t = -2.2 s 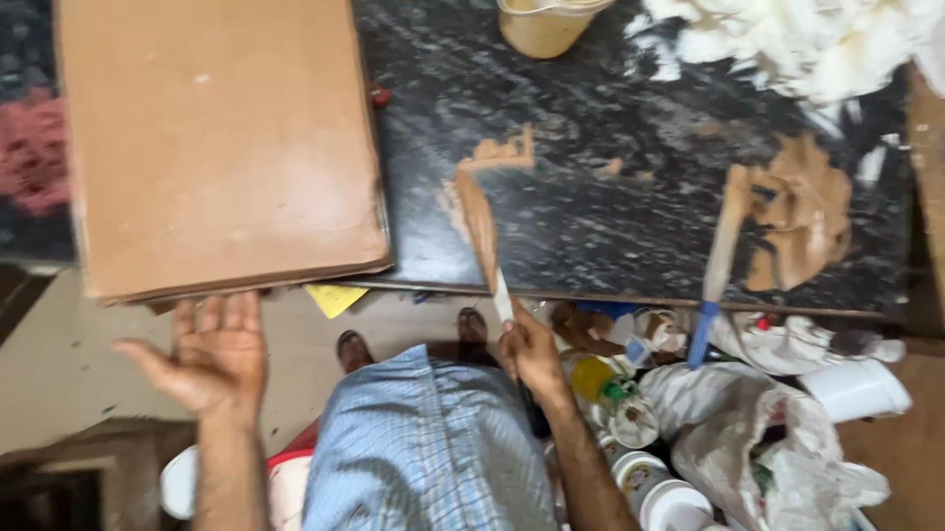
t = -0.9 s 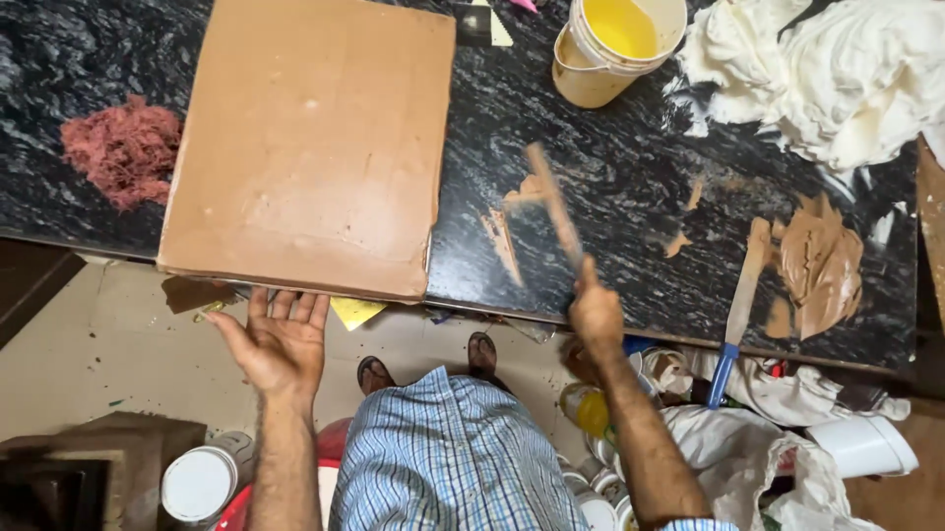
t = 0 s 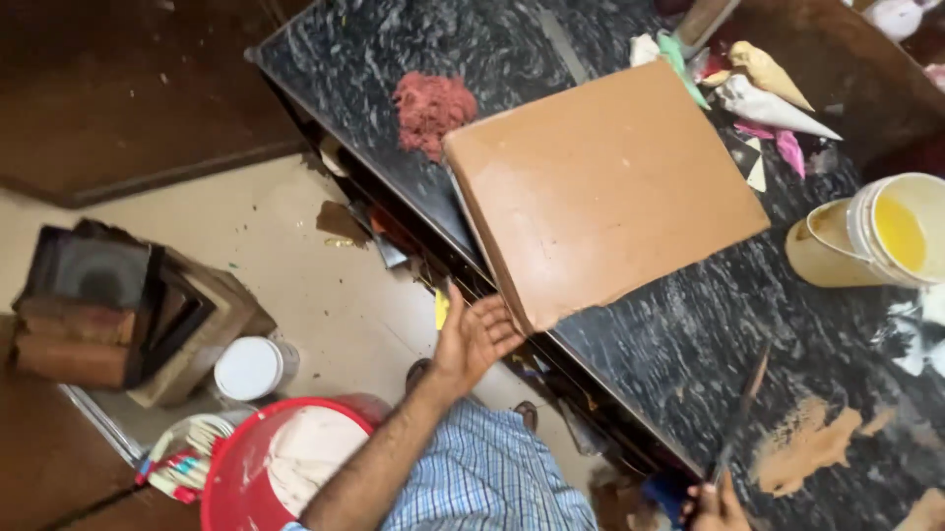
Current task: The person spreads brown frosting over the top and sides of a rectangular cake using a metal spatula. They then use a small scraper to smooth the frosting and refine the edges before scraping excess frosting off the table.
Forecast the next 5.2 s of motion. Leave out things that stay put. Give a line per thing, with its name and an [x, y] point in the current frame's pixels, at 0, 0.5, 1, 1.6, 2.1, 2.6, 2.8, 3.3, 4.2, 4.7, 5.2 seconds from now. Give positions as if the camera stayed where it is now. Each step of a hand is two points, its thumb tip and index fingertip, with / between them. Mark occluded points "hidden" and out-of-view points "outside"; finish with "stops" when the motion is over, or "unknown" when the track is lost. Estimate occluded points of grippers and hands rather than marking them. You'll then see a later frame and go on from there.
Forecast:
rectangular brown frosted cake on board: [598, 192] [581, 172] [561, 218] [582, 178] [627, 176] [617, 171] [616, 174] [618, 166] [495, 133] stops
long black-handled metal spatula: [738, 425] [782, 394] [581, 267] [673, 390] [709, 416] [775, 345] [732, 323] [522, 264] [668, 324] [664, 348] [575, 341]
blue-handled metal spatula: outside outside outside outside outside outside outside outside [849, 511] [682, 389] [712, 386]
left hand: [447, 283]/[513, 298] [373, 225]/[432, 206] [367, 211]/[422, 189] [377, 169]/[425, 161] [431, 221]/[482, 222] [436, 246]/[505, 248] [449, 257]/[512, 258] [459, 271]/[512, 269] [597, 388]/[588, 399] [595, 374]/[580, 398] [503, 370]/[489, 389]
right hand: [698, 461]/[735, 450] [756, 439]/[744, 428] [665, 317]/[618, 293] [764, 461]/[725, 417] [681, 484]/[701, 449] [753, 432]/[776, 402] [720, 414]/[738, 383] [569, 375]/[574, 333] outside [666, 471]/[682, 443] [695, 447]/[696, 424]

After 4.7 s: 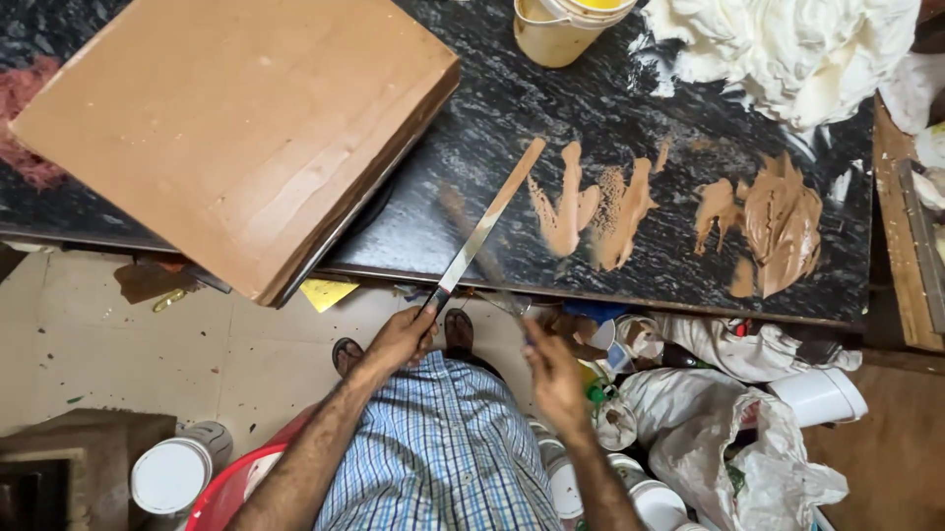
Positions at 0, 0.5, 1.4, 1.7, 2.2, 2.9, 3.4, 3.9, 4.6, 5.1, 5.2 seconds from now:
rectangular brown frosted cake on board: [244, 125] [244, 125] [244, 125] [244, 125] [244, 125] [244, 125] [244, 125] [244, 125] [361, 140] [306, 205] [289, 223]
long black-handled metal spatula: [475, 243] [405, 287] [516, 251] [483, 257] [532, 220] [738, 239] hidden hidden hidden hidden hidden
blue-handled metal spatula: [495, 277] [534, 246] [495, 248] [682, 250] [466, 272] [676, 227] [676, 237] stops
left hand: [431, 308]/[433, 336] [353, 360]/[353, 385] [440, 343]/[437, 355] [413, 363]/[417, 369] [442, 326]/[443, 327] [643, 368]/[654, 326] [573, 338]/[557, 307] [378, 336]/[363, 324] [337, 201]/[316, 177] [306, 242]/[293, 228] [305, 257]/[294, 243]
right hand: [525, 351]/[524, 319] [551, 306]/[543, 286] [512, 327]/[521, 302] [675, 285]/[671, 295] [502, 333]/[504, 304] [696, 306]/[706, 289] [849, 290]/[871, 273] [760, 252]/[770, 231] [407, 210]/[397, 183] [436, 107]/[426, 99] [438, 25]/[455, 21]

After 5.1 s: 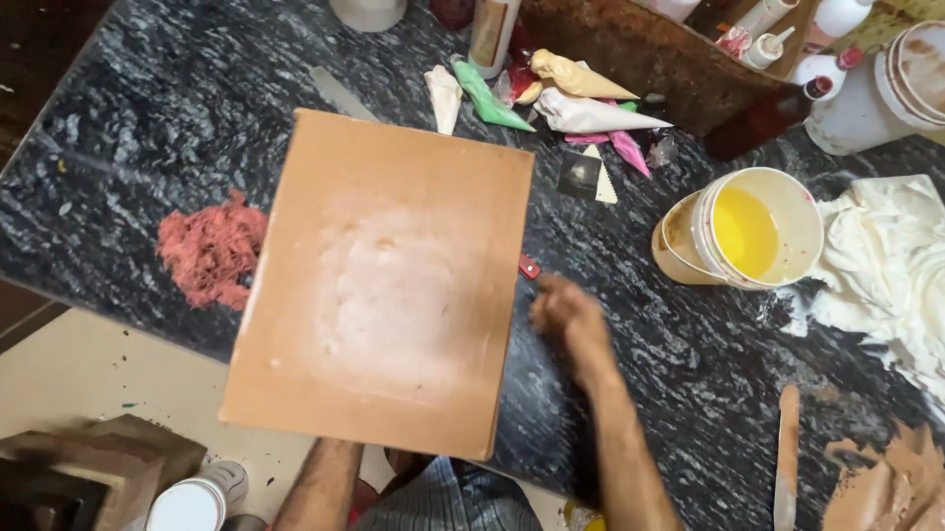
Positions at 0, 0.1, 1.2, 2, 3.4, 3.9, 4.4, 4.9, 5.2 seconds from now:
rectangular brown frosted cake on board: [387, 277] [370, 287] [398, 294] [379, 255] [398, 275] [394, 289] [412, 288] [404, 274] [419, 282]
small dark square scraper: [579, 176] [579, 176] [536, 293] [570, 211] [531, 367] [519, 464] [607, 382] [626, 394] [658, 443]
left hand: [384, 363]/[376, 345] [378, 373]/[372, 356] [228, 449]/[254, 409] [171, 389]/[235, 362] [205, 399]/[271, 348] [228, 409]/[289, 357] [291, 462]/[369, 410] [301, 424]/[370, 383] [336, 425]/[387, 380]
right hand: [552, 298]/[543, 281] [574, 213]/[590, 209] [538, 289]/[537, 277] [564, 222]/[576, 203] [529, 377]/[531, 353] [518, 471]/[516, 446] [600, 389]/[606, 370] [632, 404]/[639, 388] [644, 458]/[654, 430]

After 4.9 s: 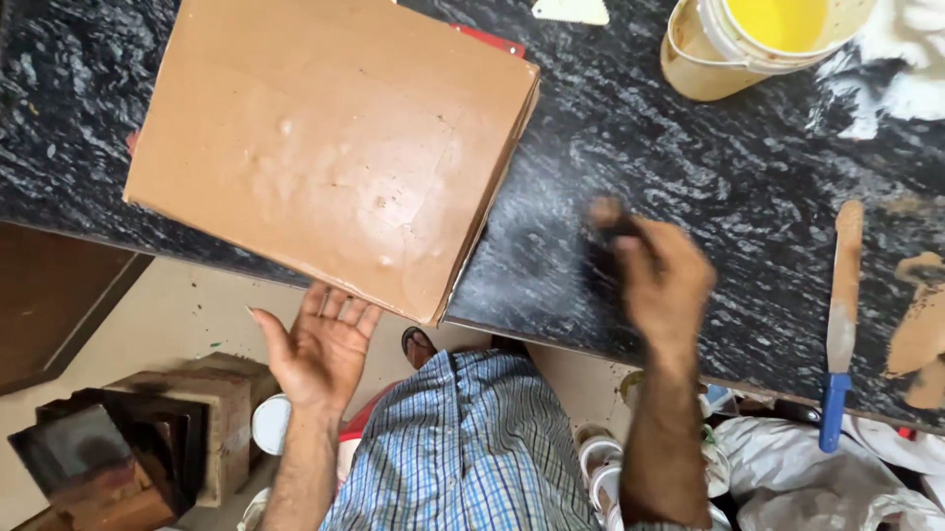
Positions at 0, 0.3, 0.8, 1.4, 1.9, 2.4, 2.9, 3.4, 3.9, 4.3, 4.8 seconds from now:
rectangular brown frosted cake on board: [337, 145] [351, 148] [346, 141] [335, 168] [312, 145] [357, 149] [349, 154] [345, 160] [318, 166] [320, 142] [333, 138]
small dark square scraper: [613, 224] [680, 283] [556, 84] [483, 285] [657, 268] [564, 218] [522, 138] [465, 256] [561, 295] [572, 271] [546, 158]
left hand: [258, 311]/[341, 270] [287, 305]/[354, 263] [302, 310]/[367, 271] [303, 317]/[364, 278] [306, 334]/[377, 291] [158, 337]/[262, 292] [174, 340]/[274, 293] [231, 335]/[315, 282] [255, 346]/[337, 293] [224, 357]/[314, 300] [207, 328]/[310, 282]
right hand: [635, 241]/[641, 221] [674, 306]/[683, 274] [566, 104]/[571, 71] [514, 310]/[501, 282] [656, 299]/[653, 272] [566, 243]/[575, 224] [527, 158]/[523, 130] [493, 275]/[477, 251] [591, 317]/[576, 289] [593, 294]/[591, 273] [556, 184]/[556, 148]

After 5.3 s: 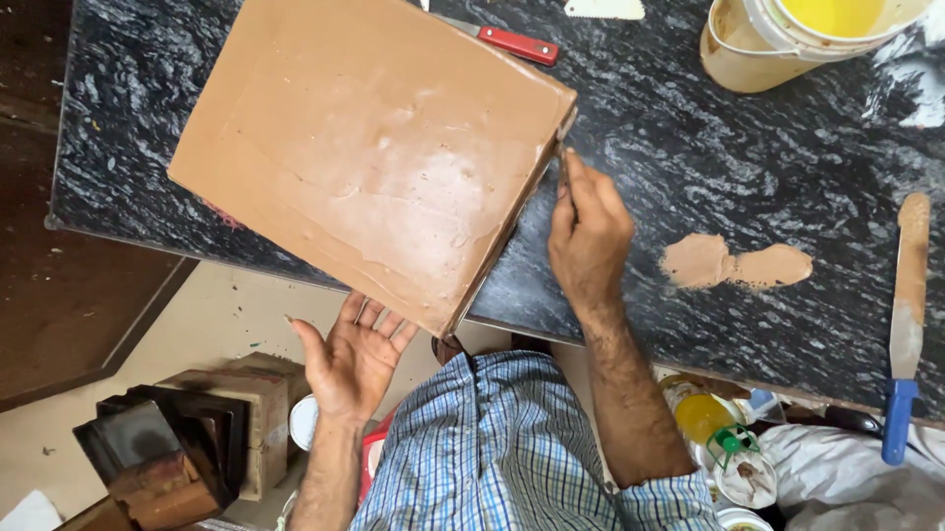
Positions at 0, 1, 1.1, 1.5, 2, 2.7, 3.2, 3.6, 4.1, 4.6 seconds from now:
rectangular brown frosted cake on board: [372, 145] [332, 157] [329, 153] [341, 140] [366, 133] [349, 138] [352, 134] [358, 152] [326, 146] [341, 130]
small dark square scraper: [564, 155] [650, 258] [624, 269] [588, 163] [585, 85] outside stops
left hand: [291, 322]/[373, 283] [312, 344]/[377, 297] [309, 344]/[376, 297] [302, 331]/[368, 290] [305, 325]/[385, 275] [220, 346]/[294, 300] [238, 337]/[328, 293] [245, 346]/[336, 291] [177, 334]/[259, 293] [264, 334]/[339, 287]
right hand: [571, 189]/[571, 151] [645, 285]/[645, 264] [621, 284]/[624, 269] [580, 200]/[604, 176] [527, 171]/[502, 169] [708, 307]/[799, 314] [559, 79]/[516, 78] [486, 178]/[465, 171] [612, 323]/[643, 283] [646, 263]/[648, 243]

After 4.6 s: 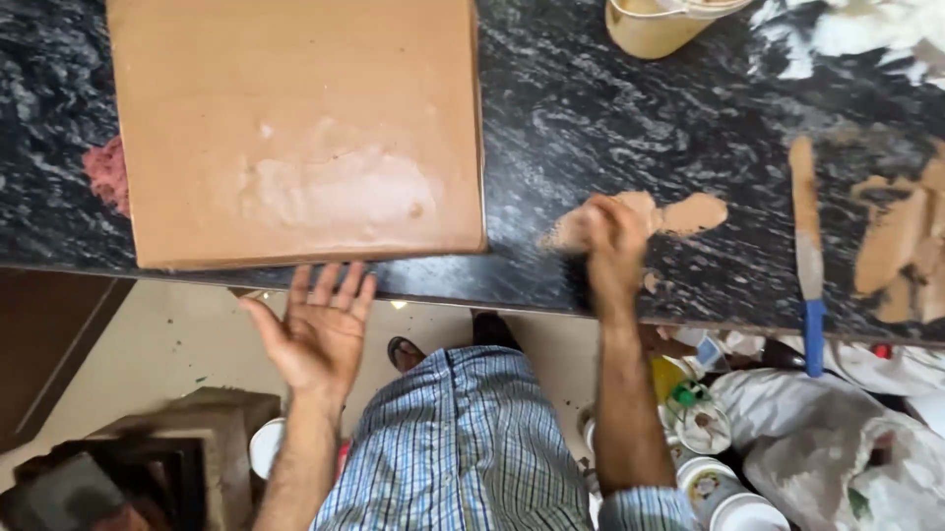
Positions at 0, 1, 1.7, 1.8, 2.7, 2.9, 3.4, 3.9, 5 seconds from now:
rectangular brown frosted cake on board: [298, 118] [292, 138] [317, 156] [319, 156] [287, 167] [317, 152] [303, 123] stops
blue-handled metal spatula: [808, 257] [808, 257] [808, 257] [808, 257] [808, 257] [808, 257] [806, 239] [848, 233] [811, 274]
left hand: [236, 306]/[309, 265] [238, 328]/[324, 266] [221, 340]/[296, 286] [217, 336]/[296, 288] [214, 355]/[289, 299] [252, 343]/[314, 305] [451, 301]/[418, 273] [459, 300]/[428, 262] [456, 289]/[422, 246]
right hand: [594, 219]/[594, 204] [412, 338]/[405, 292] [573, 196]/[574, 182] [523, 146]/[501, 140] [450, 329]/[461, 285] [590, 274]/[667, 267] [787, 298]/[823, 267] [839, 308]/[854, 279] [785, 344]/[809, 315]

